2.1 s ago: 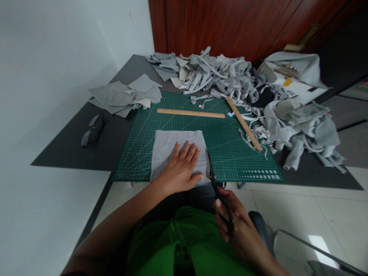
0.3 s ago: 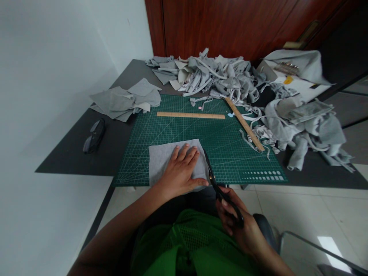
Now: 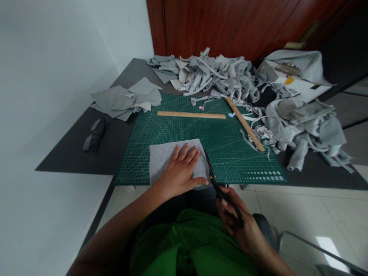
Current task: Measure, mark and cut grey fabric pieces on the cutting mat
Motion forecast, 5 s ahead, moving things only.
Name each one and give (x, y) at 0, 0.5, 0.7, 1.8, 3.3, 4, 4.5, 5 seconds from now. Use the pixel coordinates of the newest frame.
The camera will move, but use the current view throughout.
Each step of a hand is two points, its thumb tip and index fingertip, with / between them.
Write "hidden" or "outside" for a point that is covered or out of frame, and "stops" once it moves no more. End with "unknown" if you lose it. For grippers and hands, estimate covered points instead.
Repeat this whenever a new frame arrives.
left hand: (209, 184)/(201, 154) (210, 184)/(201, 154) (209, 184)/(201, 154) (209, 184)/(201, 155) (210, 185)/(200, 154) (210, 185)/(201, 155) (210, 184)/(198, 151) (207, 167)/(199, 153)
right hand: (223, 199)/(219, 193) (221, 199)/(219, 193) (219, 198)/(218, 192) (217, 199)/(217, 192) (217, 200)/(217, 192) (218, 201)/(217, 192) (221, 191)/(219, 187) (217, 190)/(216, 185)

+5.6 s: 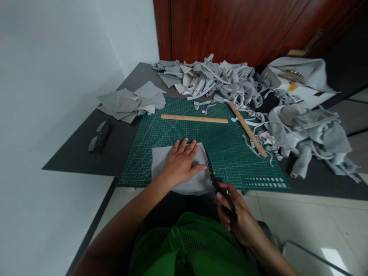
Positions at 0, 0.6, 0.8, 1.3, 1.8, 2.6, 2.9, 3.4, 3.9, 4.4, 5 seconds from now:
black scissors: (217, 186) (216, 185) (216, 185) (216, 186) (215, 187) (215, 180) (213, 177) stops
right hand: (217, 192)/(217, 188) (216, 193)/(216, 188) (215, 193)/(215, 188) (215, 194)/(215, 188) (215, 193)/(215, 188) (214, 184)/(215, 181) (213, 183)/(214, 181) (211, 184)/(212, 181) (215, 184)/(216, 182) (213, 181)/(215, 177) (214, 181)/(215, 177)

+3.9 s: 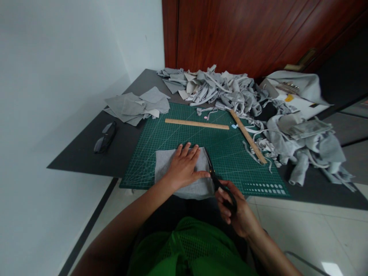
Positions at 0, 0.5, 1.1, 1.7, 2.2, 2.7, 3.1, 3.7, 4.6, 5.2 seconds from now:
grey fabric piece: (183, 173) (183, 174) (183, 174) (184, 173) (184, 172) (192, 165) (194, 159) (192, 161) (194, 157) (195, 155)
black scissors: (216, 180) (216, 180) (216, 179) (238, 160) (242, 149) (245, 128) (246, 126) (237, 128) (244, 131) (244, 131)
wooden ruler: (197, 124) (197, 124) (197, 124) (197, 124) (197, 124) (198, 118) stops
left hand: (210, 176)/(200, 150) (211, 175)/(200, 150) (210, 175)/(200, 150) (206, 172)/(201, 158) (202, 167)/(200, 151) (203, 142)/(202, 131) (201, 131)/(199, 123) (186, 132)/(185, 125) (188, 124)/(188, 119) (194, 122)/(192, 114)
right hand: (219, 187)/(218, 186) (216, 185)/(217, 182) (217, 185)/(218, 182) (236, 167)/(239, 163) (240, 159)/(240, 151) (242, 140)/(242, 133) (245, 137)/(244, 129) (238, 139)/(235, 135) (220, 126)/(216, 131) (208, 131)/(207, 126)

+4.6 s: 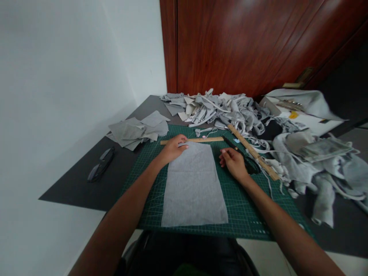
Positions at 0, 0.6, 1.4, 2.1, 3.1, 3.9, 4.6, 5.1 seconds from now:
grey fabric piece: (193, 182) (194, 182) (200, 176) (203, 186) (202, 185) (202, 168) (195, 164) (193, 163)
left hand: (187, 147)/(186, 141) (191, 146)/(190, 137) (183, 145)/(183, 143) (183, 179)/(183, 176) (198, 169)/(201, 160) (205, 174)/(206, 155) (200, 168)/(199, 150) (201, 166)/(203, 149)
right hand: (220, 149)/(217, 153) (207, 153)/(207, 148) (215, 145)/(215, 144) (227, 185)/(225, 184) (214, 171)/(215, 170) (213, 158)/(211, 148) (219, 171)/(213, 163) (212, 159)/(215, 160)

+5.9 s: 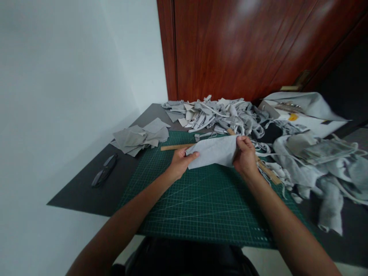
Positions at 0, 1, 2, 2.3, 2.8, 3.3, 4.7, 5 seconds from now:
grey fabric piece: (213, 152) (204, 152) (205, 153) (205, 152) (205, 150) (205, 152) (208, 152) (208, 152)
left hand: (201, 154)/(199, 153) (181, 144)/(177, 140) (182, 143)/(181, 143) (184, 141)/(182, 143) (184, 141)/(179, 145) (184, 142)/(177, 146) (187, 143)/(182, 144) (186, 143)/(181, 144)
right hand: (236, 137)/(237, 142) (228, 142)/(229, 144) (228, 143)/(232, 144) (228, 143)/(231, 144) (231, 142)/(234, 144) (231, 142)/(235, 144) (233, 141)/(238, 142) (234, 141)/(238, 143)

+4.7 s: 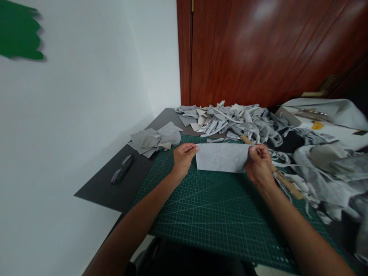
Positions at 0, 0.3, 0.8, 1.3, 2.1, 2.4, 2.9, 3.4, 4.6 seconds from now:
grey fabric piece: (223, 157) (222, 157) (221, 158) (214, 154) (212, 156) (212, 154) (211, 153) (208, 156) (213, 173)
left hand: (201, 147)/(196, 147) (201, 146)/(195, 147) (199, 147)/(192, 147) (192, 143)/(187, 138) (190, 142)/(188, 138) (190, 142)/(187, 137) (190, 141)/(186, 137) (190, 140)/(183, 135) (197, 152)/(195, 153)
right hand: (250, 147)/(254, 149) (250, 147)/(255, 150) (249, 147)/(254, 149) (243, 148)/(248, 145) (239, 149)/(242, 151) (239, 149)/(244, 150) (238, 150)/(242, 148) (234, 153)/(237, 151) (232, 159)/(233, 154)

